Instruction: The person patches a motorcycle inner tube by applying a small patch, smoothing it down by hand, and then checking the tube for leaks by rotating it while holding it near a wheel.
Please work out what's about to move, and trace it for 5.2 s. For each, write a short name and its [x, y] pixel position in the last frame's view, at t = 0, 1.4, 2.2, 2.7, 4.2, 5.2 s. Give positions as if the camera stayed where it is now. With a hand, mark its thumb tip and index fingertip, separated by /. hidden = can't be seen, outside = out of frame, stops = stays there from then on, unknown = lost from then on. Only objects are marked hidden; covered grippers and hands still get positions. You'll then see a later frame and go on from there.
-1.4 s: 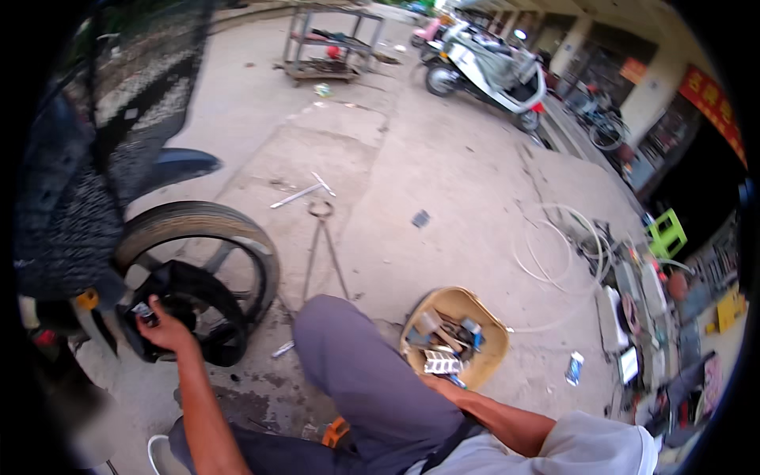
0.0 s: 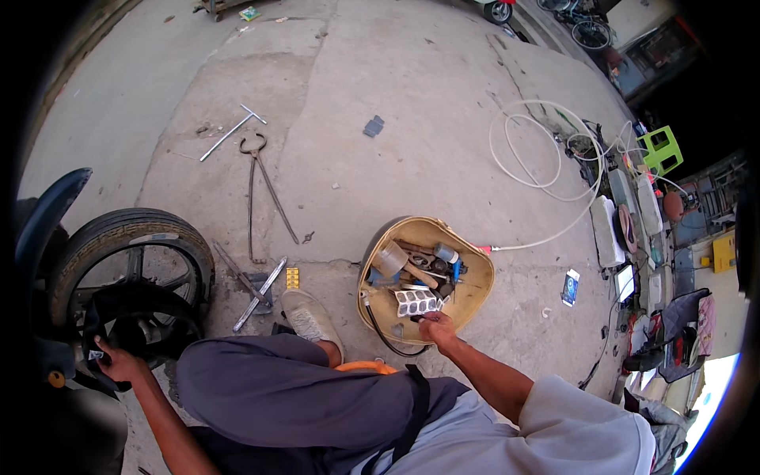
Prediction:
black rubber inner tube: [140, 318] [136, 309] [134, 319] [133, 315] [135, 341] [135, 336]
small dark block: [283, 330] [283, 330] [283, 330] [283, 330] [176, 282] [174, 301]
left hand: [97, 334]/[100, 354] [106, 323]/[106, 342] [112, 320]/[111, 338] [112, 313]/[110, 332] [118, 301]/[113, 321] [120, 296]/[117, 320]
right hand: [419, 322]/[421, 315] [444, 299]/[437, 280] [422, 296]/[427, 263] [449, 265]/[450, 250] [132, 369]/[131, 397] [133, 384]/[124, 399]

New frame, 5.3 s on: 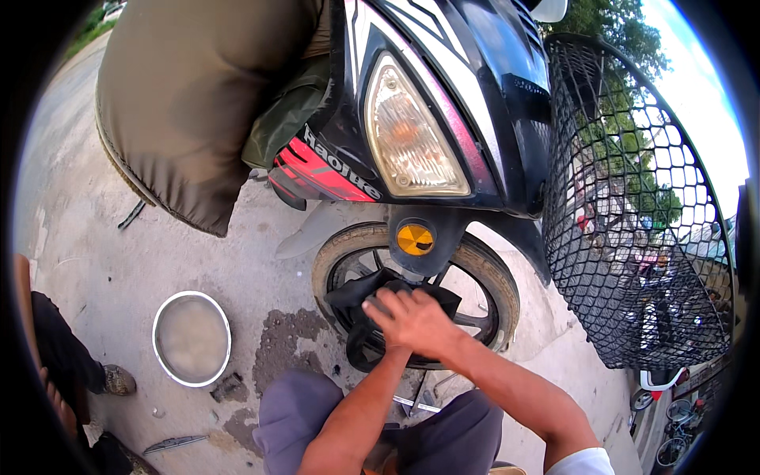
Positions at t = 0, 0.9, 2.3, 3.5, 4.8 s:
black rubber inner tube: [378, 309] [382, 307] [378, 312] [375, 308] [402, 318]
small dark block: [392, 297] [381, 323] [397, 312] [391, 305] [393, 433]
right hand: [392, 337]/[366, 319] [400, 339]/[371, 325] [419, 337]/[389, 331] [401, 342]/[376, 325] outside

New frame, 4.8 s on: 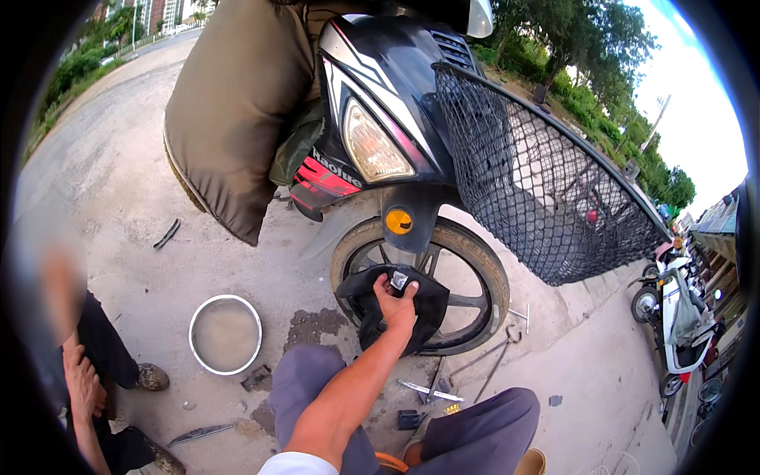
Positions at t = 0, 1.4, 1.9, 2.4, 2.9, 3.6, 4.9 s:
black rubber inner tube: [404, 303] [387, 366] [412, 387] [394, 377] [448, 365] [499, 367] [438, 369]
left hand: [417, 284]/[386, 275] [444, 373]/[448, 370] [455, 441]/[472, 427] [416, 449]/[431, 437] [412, 449]/[426, 435] [389, 435]/[394, 426] [415, 312]/[428, 328]
right hand: outside [572, 430]/[571, 424] [465, 379]/[460, 361] [410, 385]/[400, 388] [496, 370]/[479, 342] [538, 362]/[536, 351] [472, 396]/[456, 384]

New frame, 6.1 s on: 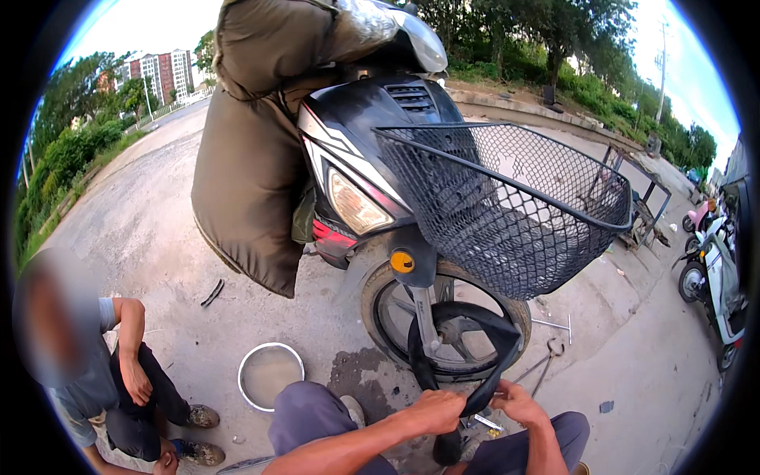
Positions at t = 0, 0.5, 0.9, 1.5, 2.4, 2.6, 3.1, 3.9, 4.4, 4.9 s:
black rubber inner tube: [469, 362] [452, 374] [422, 374] [421, 381] stops
left hand: [458, 413]/[460, 403] [437, 423]/[444, 421] [438, 431]/[440, 428] [431, 427]/[435, 423] [412, 424]/[415, 418] [427, 414]/[428, 407] [424, 407]/[424, 396] outside outside outside
right hand: [491, 406]/[485, 388] [573, 331]/[586, 304] [555, 291]/[573, 269] [504, 348]/[530, 325] [499, 361]/[507, 352] [497, 366]/[508, 354] [501, 368]/[515, 355] [406, 455]/[407, 451] [419, 464]/[422, 460] [429, 460]/[437, 454]

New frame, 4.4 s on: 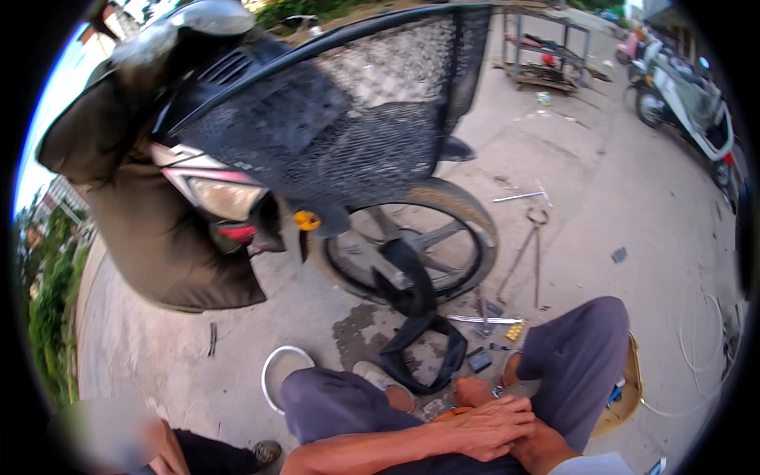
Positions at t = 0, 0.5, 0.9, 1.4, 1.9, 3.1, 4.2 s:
silver sheet of tire patches: hidden hidden hidden [597, 391] [597, 391] [573, 387] hidden
left hand: [505, 449]/[531, 432] [516, 443]/[541, 424] [511, 448]/[534, 431] [484, 450]/[506, 439] [473, 405]/[485, 397] [420, 352]/[429, 338] [439, 360]/[445, 351]
right hand: [457, 396]/[458, 390] [465, 386]/[470, 376] [461, 385]/[466, 376] [445, 387]/[446, 388] [400, 402]/[405, 401] [547, 404]/[551, 398] [583, 392]/[592, 384]

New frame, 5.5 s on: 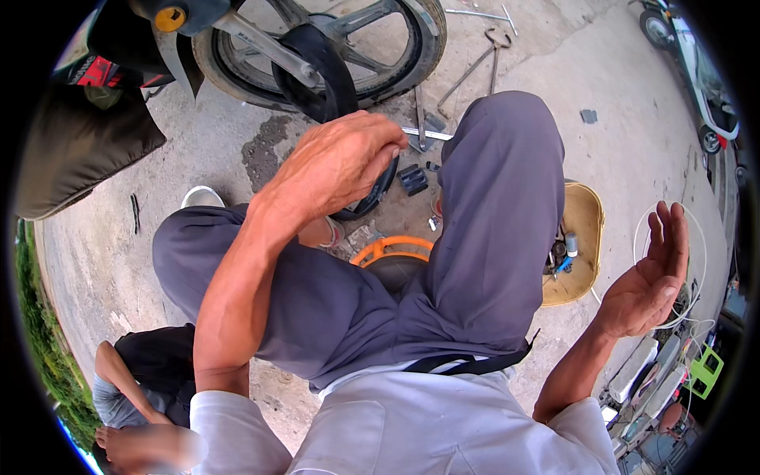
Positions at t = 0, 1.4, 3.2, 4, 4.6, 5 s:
left hand: [392, 148]/[395, 140] [290, 73]/[352, 92] [375, 196]/[414, 163] [292, 205]/[358, 171] [178, 257]/[175, 226] [198, 246]/[218, 224]

